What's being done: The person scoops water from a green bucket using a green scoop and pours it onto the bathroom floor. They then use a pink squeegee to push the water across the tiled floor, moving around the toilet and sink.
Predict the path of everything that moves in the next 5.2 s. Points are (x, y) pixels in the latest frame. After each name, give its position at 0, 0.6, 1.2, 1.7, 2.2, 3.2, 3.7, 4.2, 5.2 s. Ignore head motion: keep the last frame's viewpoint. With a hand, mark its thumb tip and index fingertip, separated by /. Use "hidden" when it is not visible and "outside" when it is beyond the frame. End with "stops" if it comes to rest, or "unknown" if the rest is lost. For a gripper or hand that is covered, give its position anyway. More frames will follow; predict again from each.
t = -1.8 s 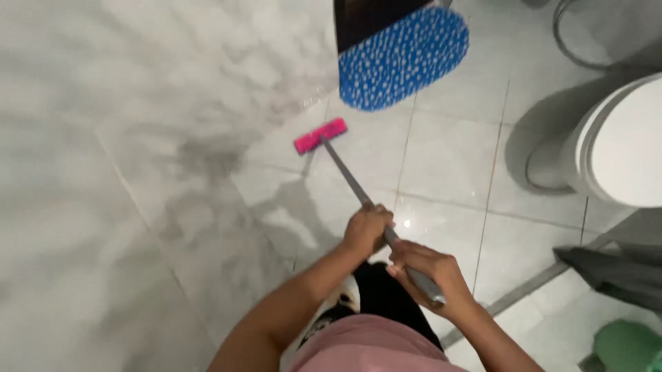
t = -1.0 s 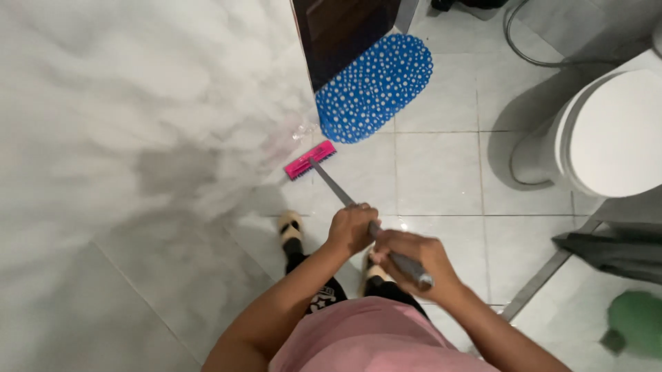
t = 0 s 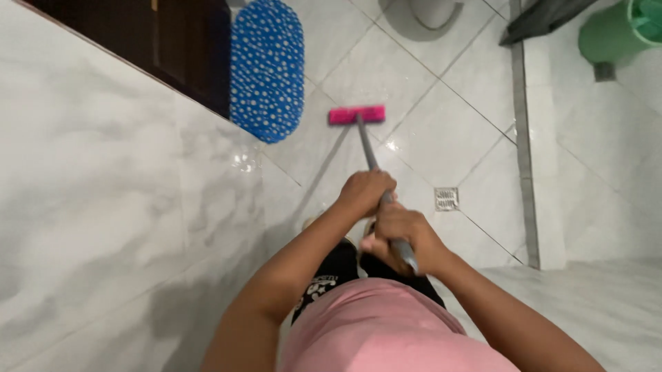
pink squeegee brush with gray handle: (358, 116) (369, 121) (331, 14) outside outside outside outside outside outside
left hand: (387, 193)/(389, 196) (411, 198)/(407, 195) (356, 145)/(364, 126) (342, 75)/(350, 74) outside outside outside outside outside
right hand: (361, 236)/(385, 249) (412, 243)/(436, 249) (335, 144)/(350, 149) (316, 65)/(324, 71) outside outside outside outside outside

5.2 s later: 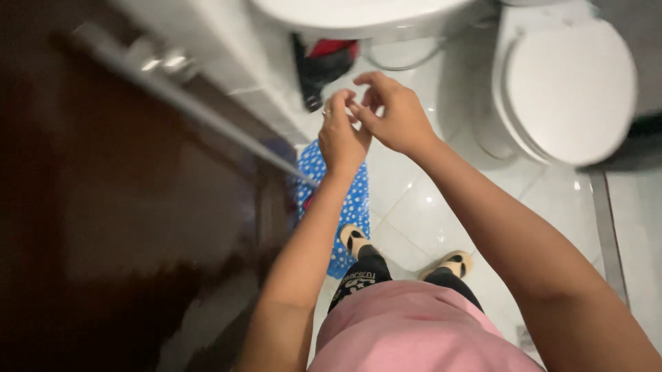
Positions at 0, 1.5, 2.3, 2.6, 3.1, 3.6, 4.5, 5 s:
green plastic water scoop: outside outside outside outside outside outside outside (468, 168)
left hand: (366, 112)/(353, 96) outside outside outside outside outside (620, 186)/(622, 159) (421, 179)/(414, 160)
right hand: (357, 112)/(356, 83) outside outside outside outside outside outside (477, 221)/(474, 219)

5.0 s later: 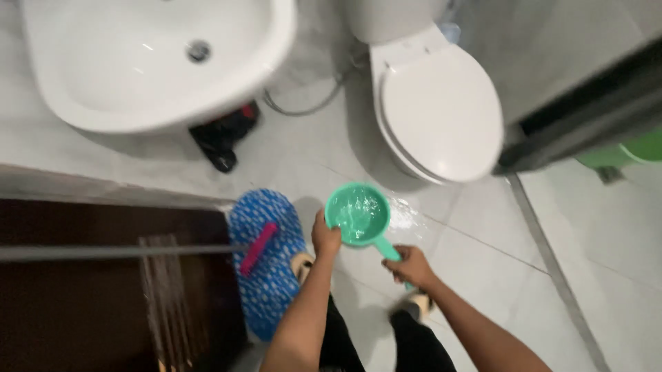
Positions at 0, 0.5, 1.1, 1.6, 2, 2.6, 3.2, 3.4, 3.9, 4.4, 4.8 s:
green plastic water scoop: (359, 216) (268, 135) (295, 148) (309, 197) (324, 117) (355, 164) (515, 260) (583, 301) outside outside outside
left hand: (335, 226)/(326, 208) (290, 162)/(280, 149) (316, 185)/(315, 188) (340, 211)/(335, 217) (347, 146)/(341, 141) (355, 199)/(348, 197) (455, 269)/(450, 266) (509, 291)/(500, 286) (545, 245)/(535, 241) (606, 204)/(594, 196) (623, 169)/(610, 157)
right hand: (388, 263)/(388, 260) (298, 169)/(298, 174) (318, 199)/(322, 205) (335, 217)/(332, 220) (354, 145)/(351, 158) (358, 203)/(360, 210) (471, 292)/(472, 292) (524, 326)/(526, 330) (578, 279)/(575, 285) (653, 217)/(643, 220) (661, 173)/(657, 174)

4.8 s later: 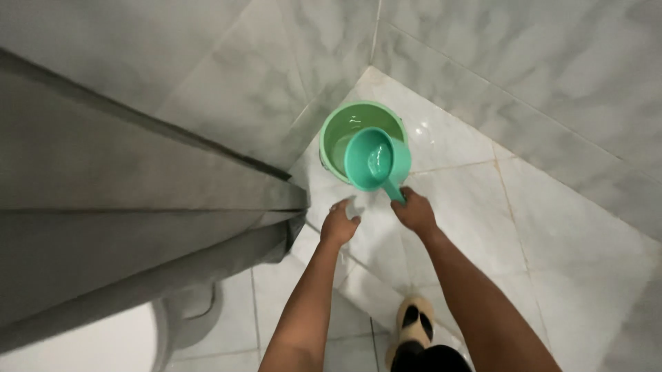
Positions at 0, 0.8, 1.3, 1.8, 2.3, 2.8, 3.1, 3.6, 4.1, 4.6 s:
green plastic water scoop: (376, 160) (361, 151) (359, 140) (339, 249) outside outside outside outside outside outside
left hand: (359, 218)/(349, 202) (376, 197)/(358, 169) (375, 186)/(352, 164) (330, 265)/(315, 254) outside outside outside outside outside outside
right hand: (393, 201)/(401, 194) (369, 169)/(375, 173) (379, 177)/(380, 181) (363, 322)/(370, 314) outside outside outside outside outside outside

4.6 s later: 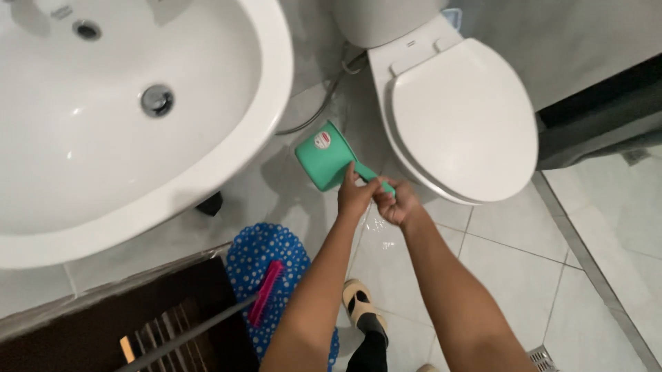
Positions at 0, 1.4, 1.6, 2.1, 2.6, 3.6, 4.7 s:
green plastic water scoop: (327, 157) (553, 280) (555, 236) (580, 229) (595, 192) (660, 106) (660, 106)
left hand: (383, 180)/(353, 164) (597, 312)/(575, 294) (595, 274)/(572, 258) (625, 231)/(603, 222) outside/(652, 201) outside outside
right hand: (382, 178)/(380, 183) (609, 312)/(600, 321) (619, 275)/(607, 283) (649, 250)/(635, 257) outside outside outside

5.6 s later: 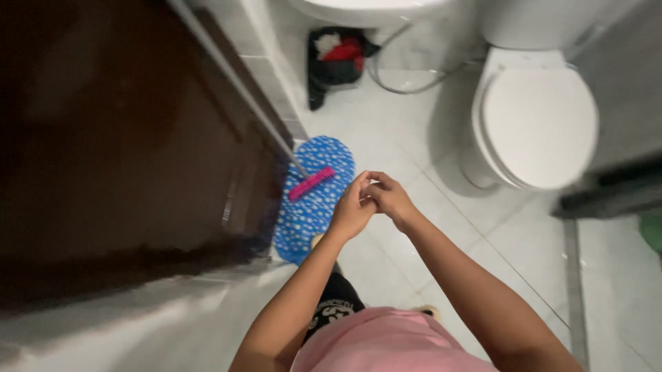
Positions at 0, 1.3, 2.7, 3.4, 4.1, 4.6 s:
pink squeegee brush with gray handle: (311, 183) (313, 182) (344, 123) (356, 125) (381, 104) (429, 99)
left hand: (374, 204)/(366, 172) (264, 73)/(252, 66) (365, 202)/(368, 196) (404, 206)/(410, 198) (410, 179)/(419, 174) (435, 184)/(446, 178)
right hand: (361, 186)/(362, 176) (249, 60)/(253, 45) (357, 215)/(356, 207) (417, 219)/(414, 205) (414, 183)/(418, 168) (446, 163)/(451, 154)

